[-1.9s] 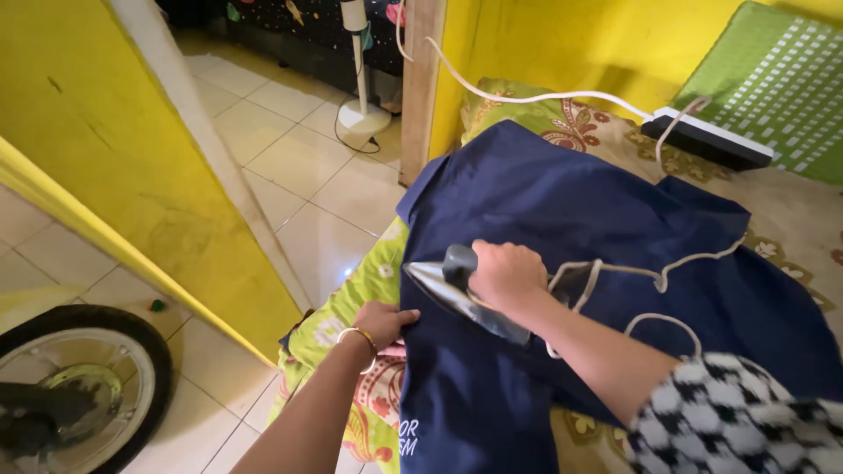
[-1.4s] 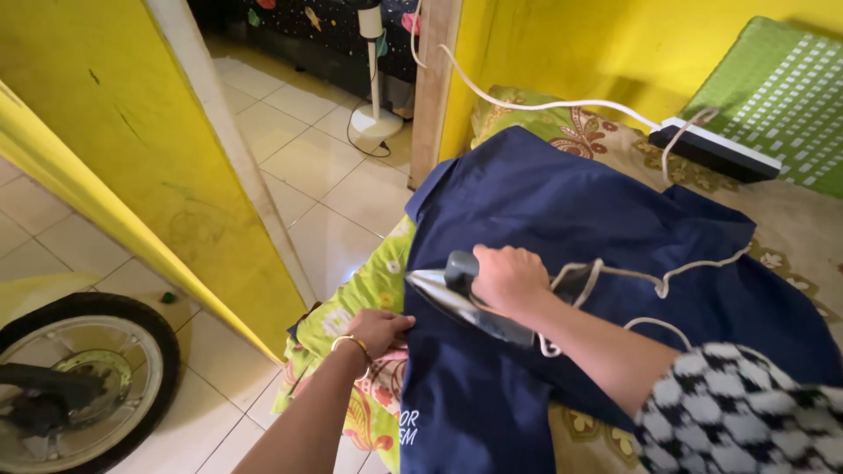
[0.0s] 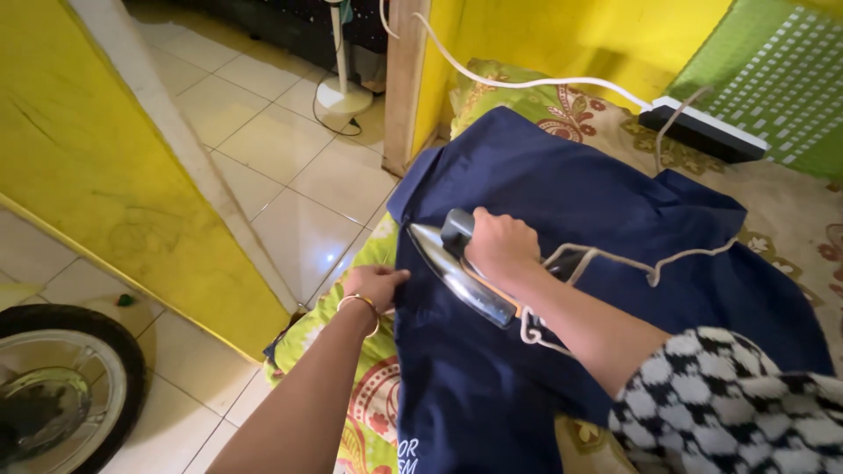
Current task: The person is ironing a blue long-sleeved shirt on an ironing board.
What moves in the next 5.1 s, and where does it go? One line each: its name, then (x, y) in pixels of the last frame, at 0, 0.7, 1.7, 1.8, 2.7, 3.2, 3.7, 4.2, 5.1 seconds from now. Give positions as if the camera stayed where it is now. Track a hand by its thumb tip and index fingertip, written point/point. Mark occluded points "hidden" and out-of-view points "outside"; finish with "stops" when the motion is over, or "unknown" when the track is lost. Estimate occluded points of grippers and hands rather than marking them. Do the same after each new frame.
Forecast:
grey and silver clothes iron: (469, 273) (465, 274) (491, 274) (491, 258) (556, 338) (577, 350) (679, 379) (656, 319) (595, 288)
navy blue long-sleeved shirt: (569, 263) (566, 263) (564, 262) (567, 261) (564, 271) (566, 272) (582, 270) (585, 271) (616, 273)
left hand: (408, 273)/(403, 279) (403, 306)/(402, 312) (412, 292)/(396, 304) (411, 292)/(396, 300) (416, 302)/(398, 312) (412, 303)/(390, 306) (430, 305)/(407, 287) (558, 410)/(552, 393) (518, 337)/(512, 330)
right hand: (478, 241)/(480, 229) (471, 245)/(470, 233) (499, 242)/(500, 237) (502, 226)/(501, 219) (557, 322)/(560, 305) (573, 327)/(574, 313) (677, 352)/(676, 342) (654, 289)/(655, 281) (585, 256)/(583, 244)

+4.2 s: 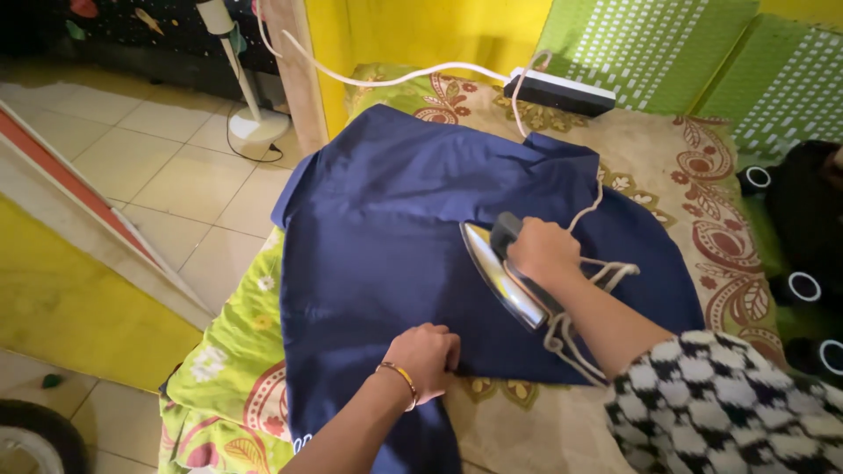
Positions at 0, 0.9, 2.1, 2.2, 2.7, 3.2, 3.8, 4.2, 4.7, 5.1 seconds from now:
grey and silver clothes iron: (511, 274) (432, 254) (487, 267) (489, 283) (547, 306) (571, 312) (685, 351) (728, 340) (790, 333) (790, 333)
navy blue long-sleeved shirt: (454, 244) (454, 239) (454, 239) (454, 239) (454, 239) (465, 235) (461, 225) (444, 220) (450, 227) (467, 244)
left hand: (454, 381)/(446, 366) (402, 320)/(397, 315) (295, 276)/(275, 267) (308, 276)/(279, 260) (470, 337)/(449, 325) (470, 368)/(474, 352) (451, 309)/(457, 299) (323, 237)/(315, 232) (436, 289)/(426, 303) (413, 259)/(420, 278)
right hand: (523, 247)/(527, 239) (459, 229)/(458, 218) (519, 261)/(520, 247) (526, 285)/(524, 274) (561, 285)/(569, 276) (574, 289)/(579, 282) (672, 314)/(683, 305) (719, 298)/(745, 296) (515, 358)/(524, 332) (579, 442)/(568, 446)

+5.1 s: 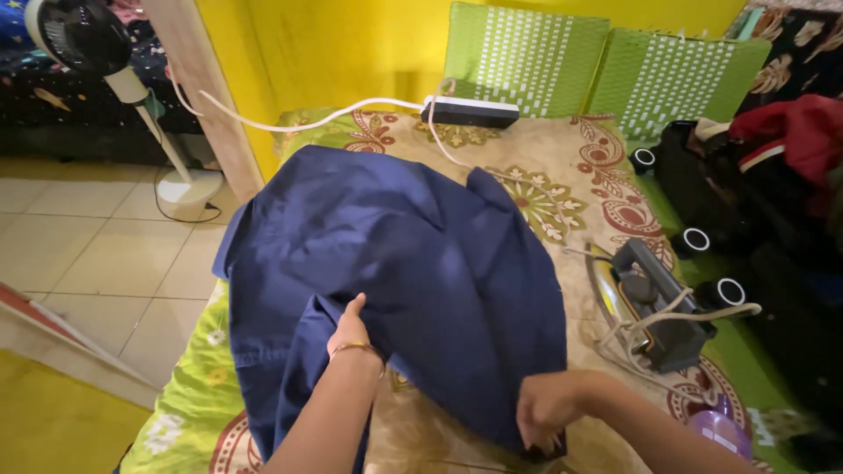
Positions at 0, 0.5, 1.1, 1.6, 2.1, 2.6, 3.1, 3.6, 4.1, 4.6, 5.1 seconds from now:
navy blue long-sleeved shirt: (402, 270) (398, 277) (362, 274) (392, 243) (433, 246) (445, 196) (404, 227) (378, 234) (370, 220) (356, 44) (374, 253)
left hand: (358, 293)/(369, 311) (273, 275)/(293, 274) (336, 308)/(345, 320) (328, 282)/(343, 308) (310, 228)/(341, 232) (308, 109)/(336, 103) (408, 230)/(430, 234) (343, 205)/(372, 200) (255, 179)/(298, 165) outside (304, 336)/(319, 340)
right hand: (541, 435)/(533, 442) (521, 281)/(551, 290) (457, 246)/(448, 262) (557, 182)/(541, 178) (614, 176)/(591, 171) (584, 189)/(566, 185) (475, 241)/(449, 244) (479, 215)/(418, 218) (467, 157)/(447, 157) outside (487, 277)/(468, 282)

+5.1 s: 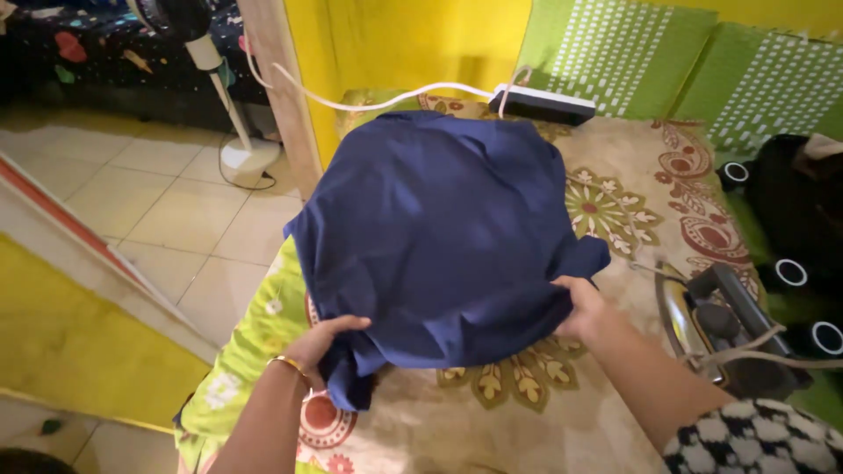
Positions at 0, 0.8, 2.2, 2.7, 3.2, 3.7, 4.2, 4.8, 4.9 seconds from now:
navy blue long-sleeved shirt: (437, 240) (441, 272) (457, 248) (492, 243) (470, 273) (473, 294) (463, 290) (475, 300) (474, 299)
left hand: (363, 315)/(375, 320) (342, 367)/(344, 374) (602, 270)/(574, 272) (616, 263)/(605, 266) (608, 370)/(609, 361) (556, 456)/(553, 411) (480, 420)/(491, 397) (509, 457)/(499, 435) (499, 452)/(489, 435)
right hand: (547, 276)/(525, 279) (553, 316)/(539, 320) (663, 371)/(661, 369) (705, 407)/(711, 406) (762, 311)/(780, 295) (708, 289)/(728, 269) (584, 426)/(562, 394) (573, 445)/(552, 417) (568, 426)/(556, 411)

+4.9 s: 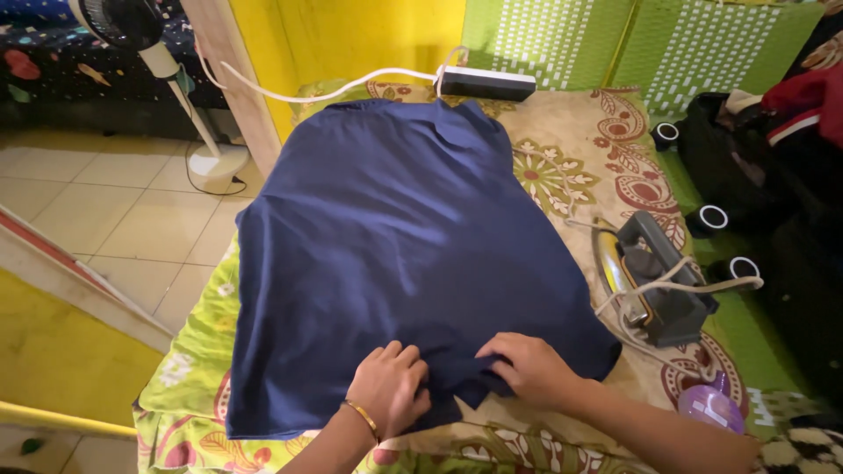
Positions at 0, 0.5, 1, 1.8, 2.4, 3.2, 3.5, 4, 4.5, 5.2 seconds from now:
grey and silver clothes iron: (649, 280) (649, 280) (649, 280) (649, 280) (642, 276) (619, 226) (537, 281) (477, 276) (421, 270) (383, 237)
navy blue long-sleeved shirt: (407, 263) (403, 262) (401, 261) (398, 263) (394, 268) (394, 268) (394, 268) (394, 268) (394, 268) (383, 270)
left hand: (428, 397)/(419, 383) (441, 423)/(423, 394) (424, 377)/(415, 368) (442, 411)/(430, 398) (474, 374)/(474, 319) (455, 367)/(459, 327) (412, 349)/(413, 333) (385, 356)/(368, 306) (265, 288)/(216, 290) (235, 291)/(224, 309)
right hand: (494, 370)/(483, 358) (483, 418)/(474, 397) (463, 403)/(463, 390) (499, 410)/(476, 382) (623, 239)/(636, 227) (630, 200)/(627, 176) (530, 251)/(544, 237) (465, 241)/(472, 233) (422, 241)/(421, 231) (377, 206)/(378, 204)

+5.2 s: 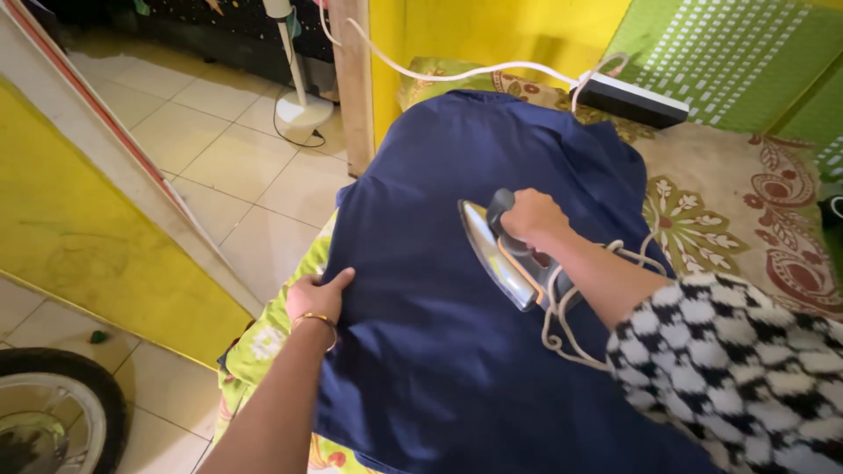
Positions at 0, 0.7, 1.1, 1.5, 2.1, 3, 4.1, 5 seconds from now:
grey and silver clothes iron: (510, 253) (434, 252) (411, 251) (414, 297) (415, 375) (417, 424) (568, 410) (595, 305)
navy blue long-sleeved shirt: (494, 283) (502, 275) (502, 282) (505, 279) (506, 295) (498, 299) (496, 290) (496, 290)
left hand: (347, 270)/(329, 284) (340, 264)/(330, 277) (364, 299)/(344, 308) (362, 339)/(342, 343) (331, 411)/(317, 422) (305, 403)/(296, 415) (424, 323)/(410, 292) (484, 315)/(485, 288)
right hand: (512, 219)/(510, 214) (445, 227)/(439, 218) (422, 221)/(416, 212) (427, 271)/(422, 261) (426, 331)/(418, 321) (427, 374)/(417, 362) (571, 391)/(568, 374) (593, 274)/(596, 264)

